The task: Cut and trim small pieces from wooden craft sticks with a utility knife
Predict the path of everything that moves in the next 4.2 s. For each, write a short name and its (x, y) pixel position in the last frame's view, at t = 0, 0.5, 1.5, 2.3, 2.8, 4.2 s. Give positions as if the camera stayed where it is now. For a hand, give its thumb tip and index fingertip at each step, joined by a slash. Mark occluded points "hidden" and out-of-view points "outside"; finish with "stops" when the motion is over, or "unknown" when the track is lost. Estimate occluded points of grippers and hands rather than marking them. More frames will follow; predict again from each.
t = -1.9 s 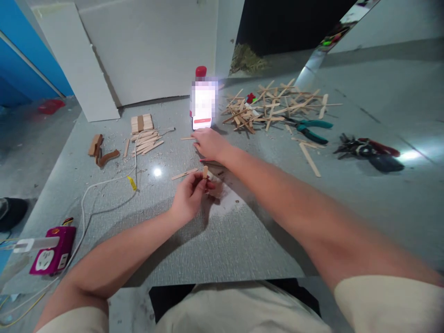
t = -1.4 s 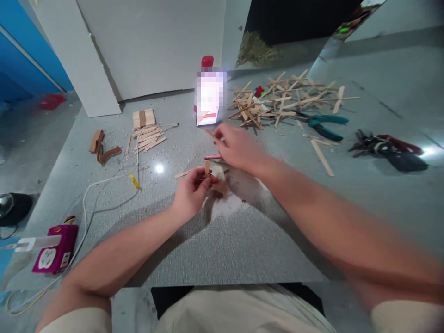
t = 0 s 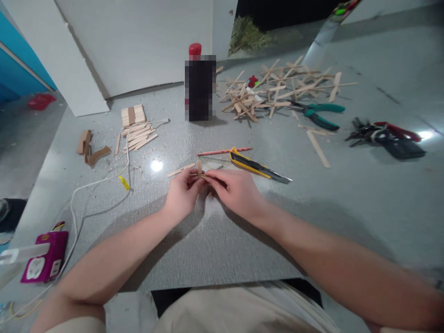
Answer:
small wooden craft stick: (200, 169) (202, 171) (204, 175) (205, 172) (213, 181) (210, 183)
narrow wooden craft stick: (208, 177) (210, 177) (212, 180) (217, 171) (225, 178) (234, 179)
left hand: (208, 179)/(205, 176) (210, 181)/(206, 175) (207, 187)/(206, 183) (209, 181)/(207, 174) (212, 190)/(210, 182) (212, 185)/(213, 188)
right hand: (208, 180)/(201, 180) (209, 180)/(201, 179) (209, 182)/(202, 182) (218, 173)/(213, 173) (211, 185)/(212, 180) (217, 189)/(218, 190)

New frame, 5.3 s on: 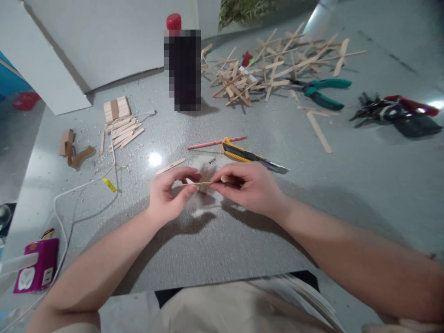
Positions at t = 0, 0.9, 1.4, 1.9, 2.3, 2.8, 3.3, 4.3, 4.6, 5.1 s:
small wooden craft stick: (202, 183) (196, 183) (198, 184) (203, 183) (203, 184) (194, 181) (203, 182) (210, 188) stops
narrow wooden craft stick: (226, 179) (222, 181) (221, 182) (221, 185) (219, 187) (223, 179) (226, 171) (249, 162) (251, 164) (231, 175)
left hand: (193, 184)/(195, 173) (201, 186)/(200, 183) (204, 187)/(198, 188) (203, 185)/(198, 188) (200, 189)/(201, 190) (177, 169)/(182, 163) (190, 179)/(194, 177) (199, 190)/(205, 188) (209, 195)/(216, 195) (198, 183)/(204, 183)
right hand: (209, 187)/(214, 190) (205, 186)/(210, 191) (206, 186)/(210, 190) (208, 187)/(207, 190) (209, 190)/(208, 191) (206, 182)/(213, 188) (209, 176)/(214, 183) (224, 171)/(227, 170) (227, 172)/(227, 173) (220, 183)/(217, 184)

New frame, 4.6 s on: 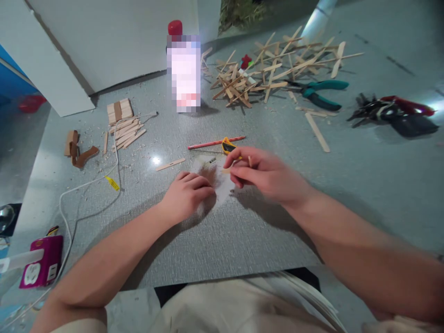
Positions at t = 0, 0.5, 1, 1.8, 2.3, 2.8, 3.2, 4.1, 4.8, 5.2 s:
small wooden craft stick: (210, 186) (210, 184) (212, 183) (219, 181) (220, 180) (220, 181) (224, 183) (337, 116) (341, 128) (341, 128)
narrow wooden craft stick: (250, 163) (231, 174) (229, 177) (236, 181) (236, 180) (237, 183) (238, 185) hidden (240, 180) (208, 182)
left hand: (209, 194)/(216, 194) (199, 181)/(205, 181) (198, 182)/(205, 183) (199, 183)/(206, 184) (199, 183)/(205, 183) (200, 184)/(206, 184) (202, 187)/(206, 185) (197, 184)/(203, 180) (215, 221)/(209, 222) (201, 193)/(203, 193)
right hand: (227, 171)/(227, 171) (220, 182)/(217, 182) (215, 185)/(211, 185) (212, 187)/(211, 184) (213, 186)/(212, 183) (211, 187)/(213, 185) (213, 187)/(214, 189) (335, 119)/(337, 114) (244, 185)/(240, 187) (225, 178)/(211, 173)

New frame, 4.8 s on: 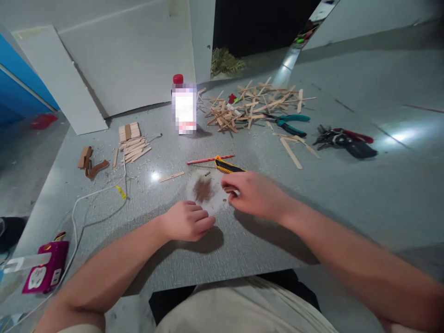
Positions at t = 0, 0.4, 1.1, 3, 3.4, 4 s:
narrow wooden craft stick: (231, 190) (206, 191) (208, 197) (202, 201) stops
red pencil: (211, 159) (211, 159) (213, 159) (214, 165) (215, 166) (258, 174)
yellow and black utility knife: (232, 167) (232, 167) (239, 167) (261, 148) stops
left hand: (211, 225)/(206, 227) (199, 201)/(201, 201) (205, 204)/(206, 192) unknown
right hand: (235, 194)/(231, 195) (219, 188)/(207, 183) (230, 165)/(229, 155) (228, 173)/(224, 162) (215, 171)/(213, 161) (225, 163)/(223, 153)

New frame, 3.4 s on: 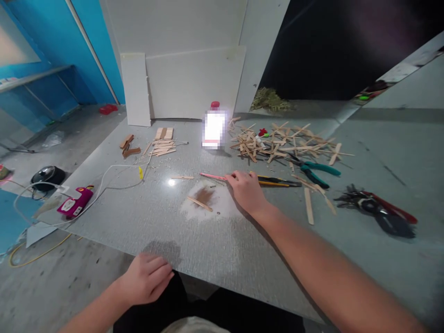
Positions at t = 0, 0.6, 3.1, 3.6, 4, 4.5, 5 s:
red pencil: (223, 179) (257, 197) (239, 201) (242, 205) (245, 204) (243, 205) (230, 224)
thin metal rod: (216, 184) (215, 182) (218, 182) (193, 195) (199, 200) (201, 208) (200, 203)
left hand: (170, 273)/(172, 276) (209, 193)/(210, 184) (212, 195)/(214, 186) (194, 214)/(196, 203) (192, 216)/(198, 209) (196, 221)/(201, 217) (189, 216)/(197, 214)
right hand: (222, 184)/(224, 175) (232, 178)/(233, 170) (220, 188)/(218, 179) (219, 192)/(215, 183) (221, 191)/(217, 182) (220, 194)/(216, 184) (210, 216)/(203, 206)

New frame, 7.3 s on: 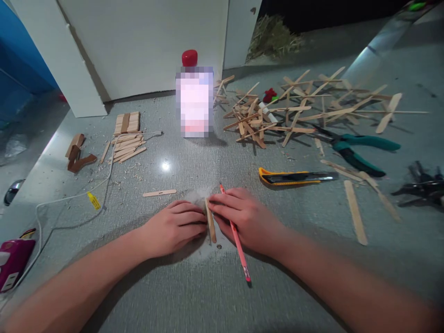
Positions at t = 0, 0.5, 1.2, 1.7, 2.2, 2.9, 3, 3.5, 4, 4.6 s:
thin metal rod: hidden (206, 213) (207, 227) (203, 228) (203, 228) (208, 222) (208, 223) (210, 224) (211, 224) (214, 229)
left hand: (201, 234)/(208, 233) (204, 235)/(205, 225) (205, 240)/(205, 201) (199, 244)/(203, 203) (199, 241)/(205, 204) (208, 236)/(211, 199) (208, 236)/(211, 197) (212, 238)/(218, 197) (215, 236)/(219, 198) (214, 233)/(216, 197)
right hand: (216, 215)/(204, 212) (213, 219)/(205, 210) (210, 228)/(209, 207) (211, 226)/(210, 206) (210, 227)/(210, 206) (210, 225)/(209, 207) (210, 224)/(208, 208) (213, 222)/(209, 208) (214, 222)/(210, 209) (225, 210)/(217, 213)

